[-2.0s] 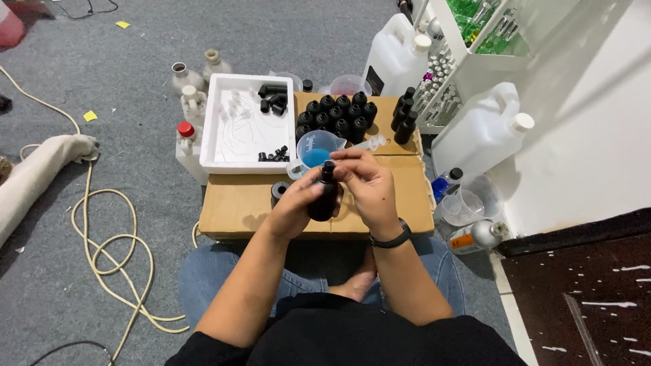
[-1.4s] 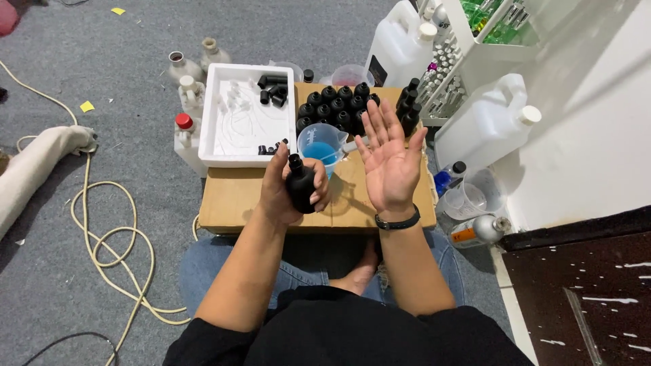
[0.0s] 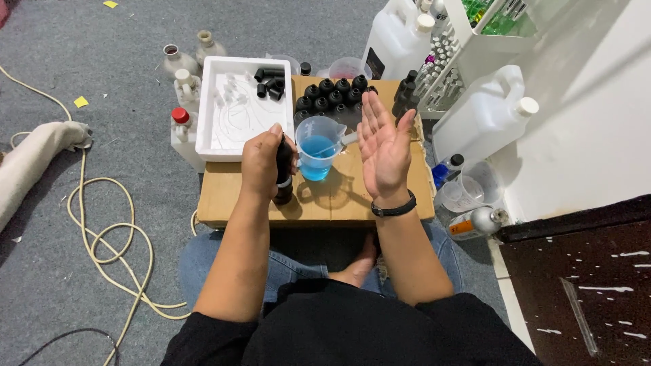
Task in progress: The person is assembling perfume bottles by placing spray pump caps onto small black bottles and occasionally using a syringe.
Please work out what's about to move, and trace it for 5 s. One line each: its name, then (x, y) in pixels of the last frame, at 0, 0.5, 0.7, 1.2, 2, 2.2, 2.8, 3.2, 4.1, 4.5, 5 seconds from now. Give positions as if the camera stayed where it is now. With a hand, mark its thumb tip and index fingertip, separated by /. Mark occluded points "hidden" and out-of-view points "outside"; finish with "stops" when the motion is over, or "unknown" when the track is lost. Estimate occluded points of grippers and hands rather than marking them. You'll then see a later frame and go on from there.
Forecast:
black perfume bottle with spray pump: (284, 161) (283, 162) (282, 162) (278, 163) (297, 183) (315, 195) (323, 196) (327, 174) (366, 178) (363, 187) (366, 195)
left hand: (278, 125)/(296, 151) (272, 125)/(295, 155) (273, 126)/(294, 156) (273, 127)/(293, 155) (283, 149)/(313, 175) (299, 162)/(333, 187) (313, 163)/(335, 178) (313, 165)/(324, 162) (270, 91)/(266, 95) (265, 99)/(263, 86) (267, 95)/(268, 82)
right hand: (418, 116)/(374, 92) (418, 115)/(375, 93) (420, 116)/(377, 93) (420, 118)/(378, 94) (409, 127)/(381, 149) (364, 148)/(344, 157) (332, 169)/(325, 162) (323, 181)/(335, 148) (385, 164)/(356, 164) (381, 174)/(353, 173) (355, 201)/(356, 176)

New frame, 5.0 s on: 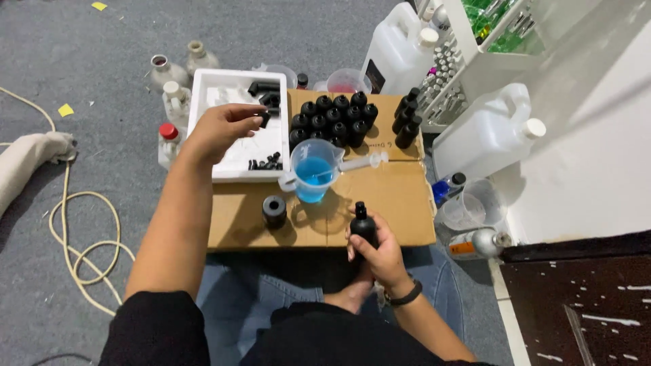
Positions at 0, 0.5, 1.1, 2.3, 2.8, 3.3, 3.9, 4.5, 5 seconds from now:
black perfume bottle with spray pump: (363, 230) (337, 229) (340, 240) (359, 227) (361, 224) (336, 218) (325, 229) (325, 237) (331, 235)
small black bottle cap: (263, 119) (273, 268) (322, 312) hidden hidden hidden hidden hidden hidden
small black bottle cap: hidden (271, 126) (271, 126) (274, 103) (262, 101) (289, 173) (293, 198) (317, 198) (326, 196)
left hand: (259, 122)/(260, 107) (288, 186)/(295, 179) (280, 218)/(288, 213) (270, 117)/(270, 117) (265, 106)/(264, 96) (296, 180)/(286, 158) (301, 207)/(297, 174) (320, 199)/(319, 179) (329, 195)/(330, 179)
right hand: (352, 236)/(353, 209) (323, 236)/(324, 211) (330, 238)/(333, 225) (347, 228)/(354, 213) (350, 226)/(360, 204) (326, 225)/(330, 196) (324, 223)/(319, 204) (338, 229)/(327, 210) (343, 219)/(332, 206)

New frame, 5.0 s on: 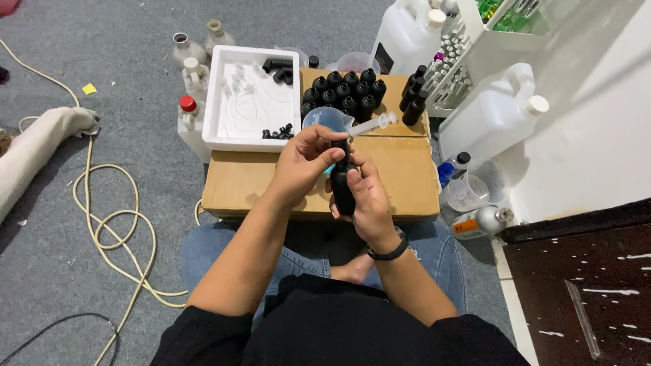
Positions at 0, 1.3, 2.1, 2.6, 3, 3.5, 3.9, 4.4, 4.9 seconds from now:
black perfume bottle with spray pump: (343, 186) (348, 183) (351, 183) (348, 176) (336, 170) (330, 164) (326, 163) (332, 151) (336, 146)
small black bottle cap: (340, 148) (350, 154) (353, 156) (352, 146) (336, 147) (324, 135) (315, 135) (299, 147) (300, 148)
left hand: (342, 149)/(343, 135) (338, 148)/(335, 156) (341, 147)/(336, 158) (332, 149)/(342, 135) (336, 154)/(336, 141) (308, 140)/(336, 151) (297, 140)/(330, 156) (327, 158)/(317, 132) (325, 160)/(312, 135)
right hand: (355, 169)/(345, 160) (330, 187)/(351, 137) (342, 184)/(360, 145) (359, 159)/(356, 140) (346, 170)/(347, 135) (328, 178)/(344, 150) (331, 174)/(329, 162) (338, 164)/(345, 136) (341, 162)/(354, 124)

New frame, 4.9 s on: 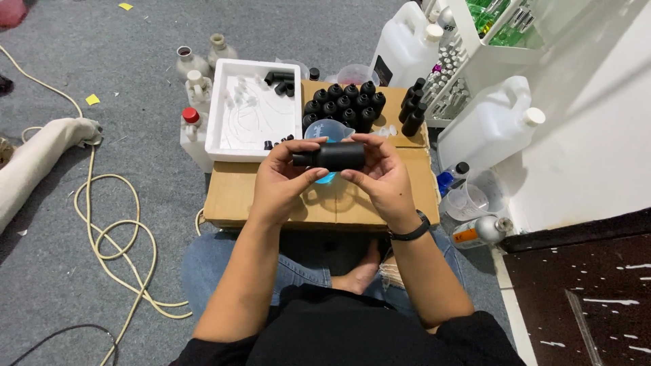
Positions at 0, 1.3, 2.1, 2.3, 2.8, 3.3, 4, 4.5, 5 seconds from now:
black perfume bottle with spray pump: (338, 157) (331, 171) (341, 181) (354, 186) (391, 149) (406, 137) (413, 138) (416, 134) (416, 134)
small black bottle cap: (302, 159) hidden (340, 179) (362, 190) (404, 141) (412, 125) (421, 126) stops
left hand: (327, 171)/(315, 146) (350, 191)/(338, 160) (338, 192)/(335, 166) (343, 201)/(333, 164) (238, 180)/(228, 172) (241, 175)/(233, 170) stops
right hand: (342, 172)/(356, 135) (340, 177)/(342, 179) (332, 196)/(340, 159) (344, 196)/(356, 171) (386, 151)/(403, 137) (399, 138)/(418, 127) (407, 139)/(428, 128) (398, 129)/(412, 119) (379, 113)/(374, 89)

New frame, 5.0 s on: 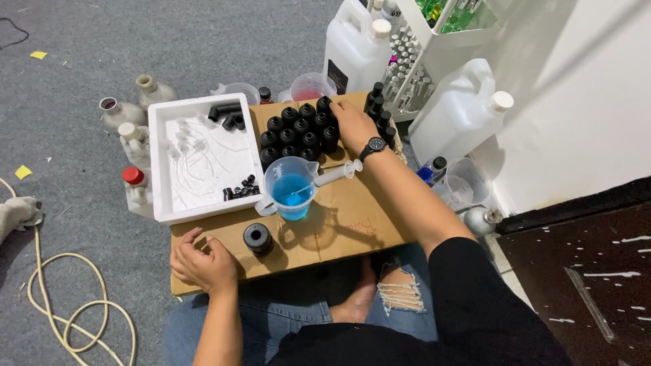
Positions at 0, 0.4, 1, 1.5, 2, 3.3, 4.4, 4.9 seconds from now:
small black open bottle: (335, 115) (334, 115) (364, 139) (340, 182) (319, 221) (322, 216) stops
clear plastic syringe: (337, 174) (337, 174) (337, 174) (337, 174) (337, 174) (320, 168) (295, 180) (308, 187)
left hand: (210, 240)/(200, 236) (209, 240)/(200, 236) (210, 242)/(201, 239) (209, 241)/(199, 239) (211, 242)/(201, 238) (213, 222)/(203, 217) (297, 188)/(293, 175) (311, 188)/(300, 184)
right hand: (342, 129)/(331, 105) (342, 128)/(334, 116) (363, 152)/(360, 149) (351, 204)/(345, 198) (326, 219)/(318, 211) (325, 152)/(329, 141) (295, 172)/(308, 161) (312, 183)/(330, 177)

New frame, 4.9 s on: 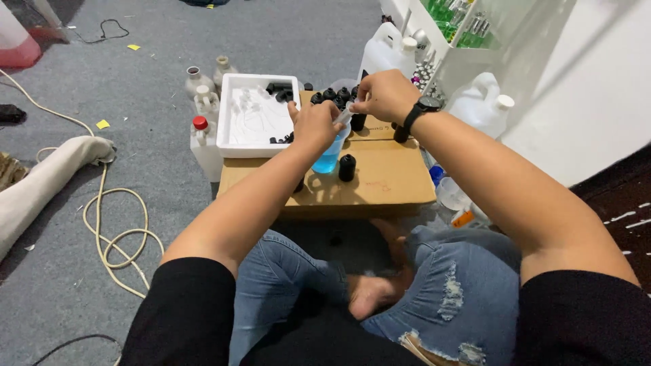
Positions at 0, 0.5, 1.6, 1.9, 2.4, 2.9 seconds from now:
clear plastic syringe: (346, 114) (343, 118) (347, 89) (348, 97) (353, 95) (354, 100)
left hand: (345, 124)/(337, 121) (340, 130)/(333, 122) (344, 103)/(341, 96) (342, 115)/(340, 106) (345, 112)/(340, 103) (344, 118)/(340, 113)
right hand: (350, 107)/(363, 105) (349, 112)/(359, 112) (354, 76)/(356, 73) (358, 85)/(357, 81) (366, 84)/(364, 84) (371, 85)/(366, 85)

